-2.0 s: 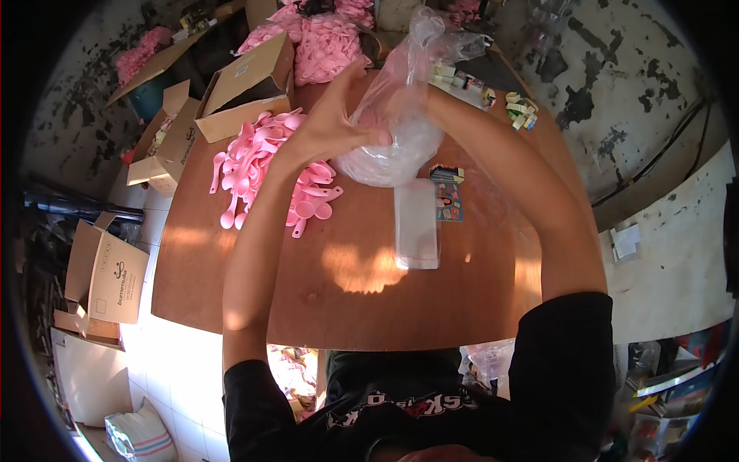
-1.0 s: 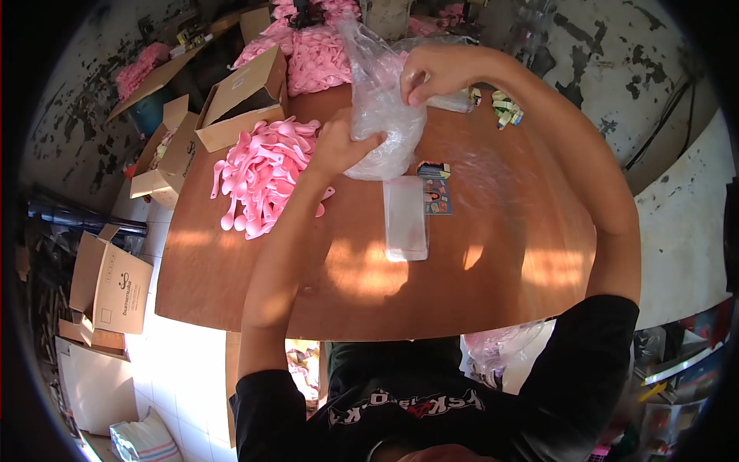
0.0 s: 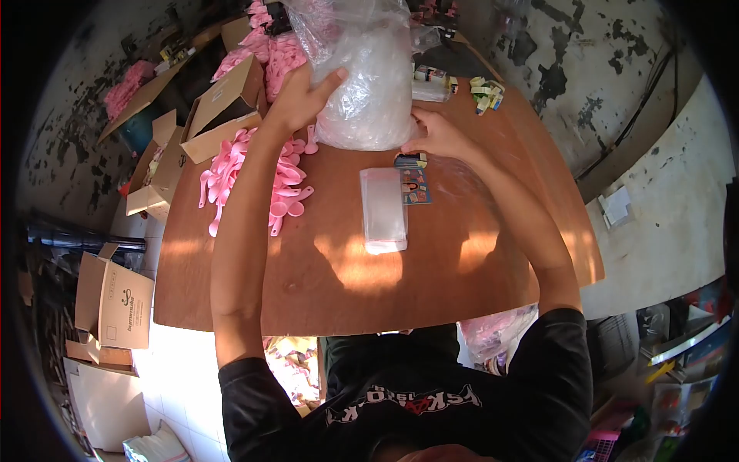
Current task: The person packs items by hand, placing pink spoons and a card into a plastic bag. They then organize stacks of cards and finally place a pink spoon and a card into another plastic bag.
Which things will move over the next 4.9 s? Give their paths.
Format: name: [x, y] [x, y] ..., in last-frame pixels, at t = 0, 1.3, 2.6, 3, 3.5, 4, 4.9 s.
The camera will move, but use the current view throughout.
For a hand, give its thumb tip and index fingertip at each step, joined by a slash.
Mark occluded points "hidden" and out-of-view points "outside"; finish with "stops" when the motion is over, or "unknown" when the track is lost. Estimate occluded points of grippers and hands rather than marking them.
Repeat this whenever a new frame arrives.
large clear bag of translucent plastic pieces: [364, 83] [500, 31] [437, 42] stops
left hand: [344, 75]/[329, 68] [338, 212]/[327, 177] [344, 213]/[334, 187] [340, 212]/[339, 192] [249, 400]/[303, 406] [285, 246]/[325, 257] [335, 256]/[332, 248]
right hand: [404, 151]/[397, 108] [481, 82]/[497, 74] [452, 68]/[457, 67] [448, 105]/[450, 101] [423, 131]/[421, 126] [431, 82]/[432, 78] [430, 82]/[441, 70]

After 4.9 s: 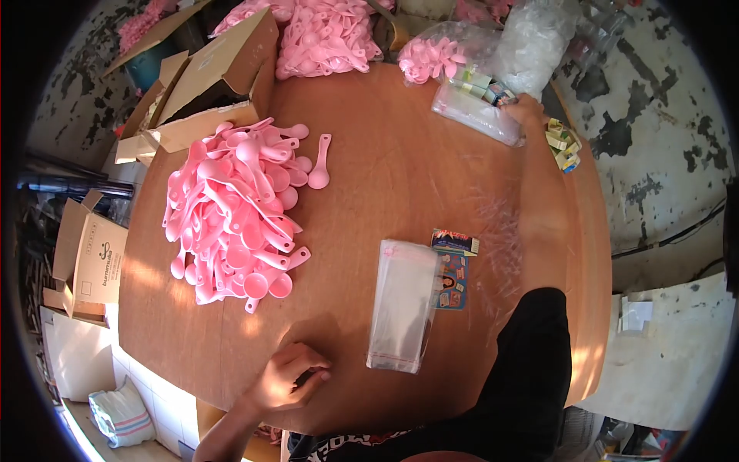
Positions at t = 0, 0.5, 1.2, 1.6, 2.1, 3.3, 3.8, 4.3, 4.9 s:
thick banded stack of blue cards: [500, 95] [541, 132] [396, 406] stops
small loose stack of blue cards: [451, 278] [451, 278] [451, 278] [451, 278] [451, 278] [457, 271] [460, 282] [513, 329] outside
dark printed paper band: [455, 241] [455, 241] [455, 241] [455, 240] [469, 227] [480, 214] [556, 162] hidden hidden
left hand: [327, 374]/[325, 369] [330, 381]/[328, 372] [347, 439]/[344, 413] [349, 438]/[343, 418] [350, 433]/[347, 418] [455, 235]/[455, 188] [459, 258]/[469, 215] [508, 295]/[514, 232] [437, 409]/[440, 380]
right hand: [503, 110]/[519, 97] [541, 155]/[564, 127] [415, 427]/[428, 390] [475, 243]/[480, 225] [477, 228]/[474, 226] [492, 213]/[489, 211] [546, 162]/[560, 146] [509, 289]/[507, 274] [538, 340]/[569, 303]

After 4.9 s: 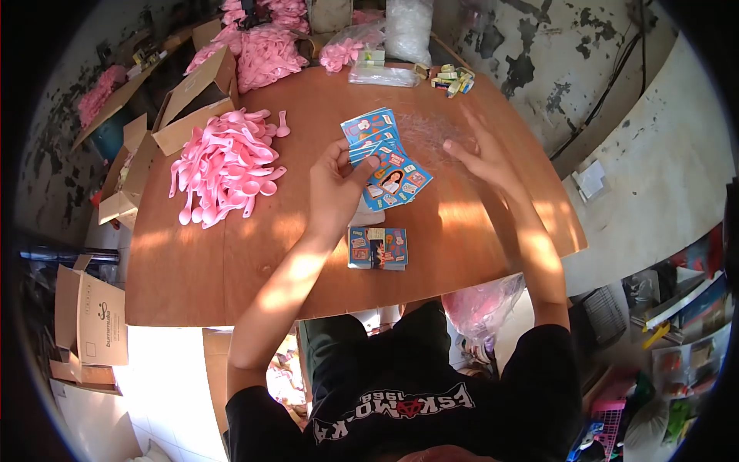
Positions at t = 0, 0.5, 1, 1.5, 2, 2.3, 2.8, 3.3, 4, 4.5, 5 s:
thick banded stack of blue cards: [378, 248] [378, 248] [378, 248] [378, 248] [378, 248] [377, 247] [385, 273] [366, 251] [355, 251] [351, 259] [344, 258]
small loose stack of blue cards: [385, 162] [478, 217] [482, 237] [476, 235] [457, 233] stops
left hand: [381, 161]/[373, 142] [457, 250]/[421, 203] [469, 246]/[468, 225] [463, 241]/[463, 212] [357, 276]/[357, 234] [357, 272]/[345, 234] [351, 253]/[402, 253] [345, 237]/[372, 225] [363, 257]/[328, 227] [362, 265]/[334, 232] [349, 252]/[321, 236]
right hand: [452, 143]/[459, 114] [490, 216]/[488, 214] [492, 241]/[497, 218] [476, 229]/[474, 213] [457, 221]/[466, 191] [389, 269]/[388, 220] [414, 276]/[377, 237] [392, 286]/[400, 271] [401, 282]/[403, 265] [393, 292]/[392, 282] [393, 273]/[397, 269]

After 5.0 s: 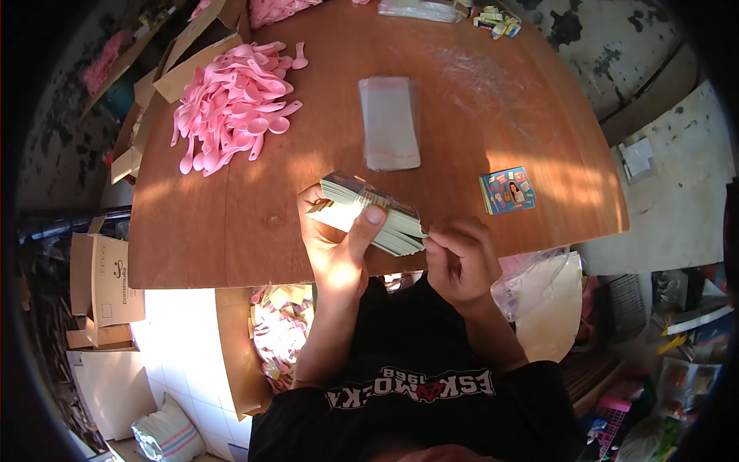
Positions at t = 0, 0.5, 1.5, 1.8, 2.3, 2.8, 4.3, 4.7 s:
thick banded stack of blue cards: [367, 214] [364, 223] [332, 218] [333, 223] [343, 234] [355, 246] [404, 207] [405, 209]
thin batch of blue cards: hidden hidden [435, 254] [498, 237] [451, 217] [340, 230] [408, 221] [409, 222]
left hand: [375, 208]/[337, 184] [371, 225]/[324, 197] [300, 234]/[313, 194] [270, 220]/[308, 172] [281, 238]/[315, 179] [349, 243]/[312, 190] [398, 230]/[366, 173] [395, 231]/[380, 176]
right hand: [430, 238]/[437, 233] [424, 258]/[437, 248] [467, 272]/[475, 263] [534, 262]/[539, 244] [486, 243]/[501, 227] [387, 282]/[381, 215] [429, 223]/[448, 159] [428, 225]/[434, 168]

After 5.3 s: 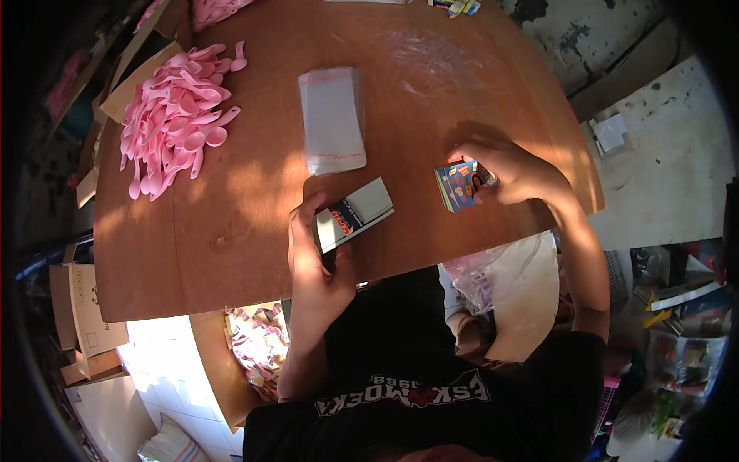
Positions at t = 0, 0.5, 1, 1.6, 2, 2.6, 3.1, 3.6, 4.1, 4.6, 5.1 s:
thick banded stack of blue cards: [353, 214] [353, 214] [354, 216] [351, 218] [352, 221] [349, 219] [353, 220] [352, 220] [352, 222] [352, 222] [343, 231]
small loose stack of blue cards: [464, 185] [469, 193] [346, 251] [355, 235] [355, 238] [354, 234] [358, 235] [357, 234] [357, 236] [358, 237] hidden
stack of clear plastic sleeves: [333, 120] [333, 120] [333, 120] [333, 120] [333, 120] [333, 120] [333, 120] [333, 120] [331, 119] [302, 122] [303, 120]
left hand: [336, 246]/[319, 194] [335, 245]/[317, 195] [346, 263]/[322, 199] [344, 249]/[316, 198] [345, 249]/[315, 197] [348, 245]/[300, 188] stops
right hand: [480, 186]/[456, 154] [482, 196]/[473, 179] [381, 256]/[363, 235] [360, 243]/[384, 174] [370, 240]/[357, 201] [370, 233]/[395, 162] [376, 230]/[386, 166] [393, 212]/[385, 151] [368, 162]/[349, 96] [337, 164]/[313, 101] [370, 235]/[354, 204]

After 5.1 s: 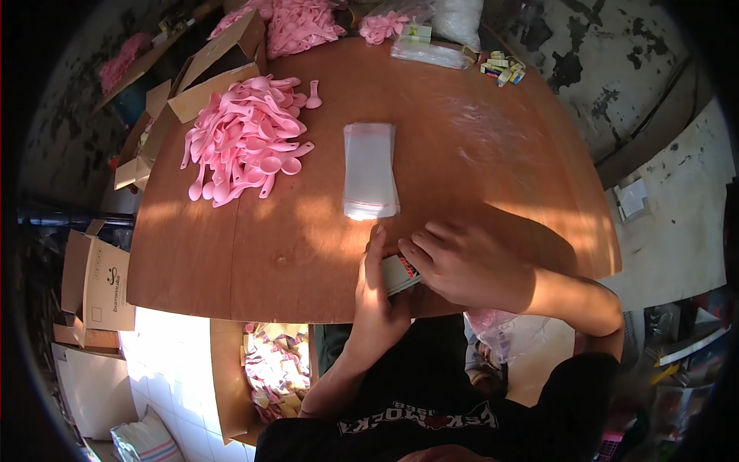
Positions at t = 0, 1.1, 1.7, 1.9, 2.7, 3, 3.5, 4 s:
thick banded stack of blue cards: [404, 270] [422, 163] [404, 157] stops
single clear plastic sleeve: hidden hidden hidden [359, 177] [357, 173] [359, 184] [345, 185] [341, 203]
single blue card with yellow back: hidden hidden hidden hidden hidden hidden [418, 155] [371, 154]
left hand: [409, 283]/[380, 229] [355, 278]/[309, 237] [351, 290]/[329, 248] [320, 254]/[324, 217] [339, 202]/[350, 170] [347, 204]/[349, 195] [331, 177]/[340, 171] [340, 202]/[351, 199]
right hand: [429, 276]/[421, 248] [429, 157]/[432, 165] [372, 207]/[374, 194] [363, 206]/[369, 199] [376, 190]/[378, 187] [382, 194]/[375, 182] [438, 176]/[432, 161] [405, 140]/[405, 132]

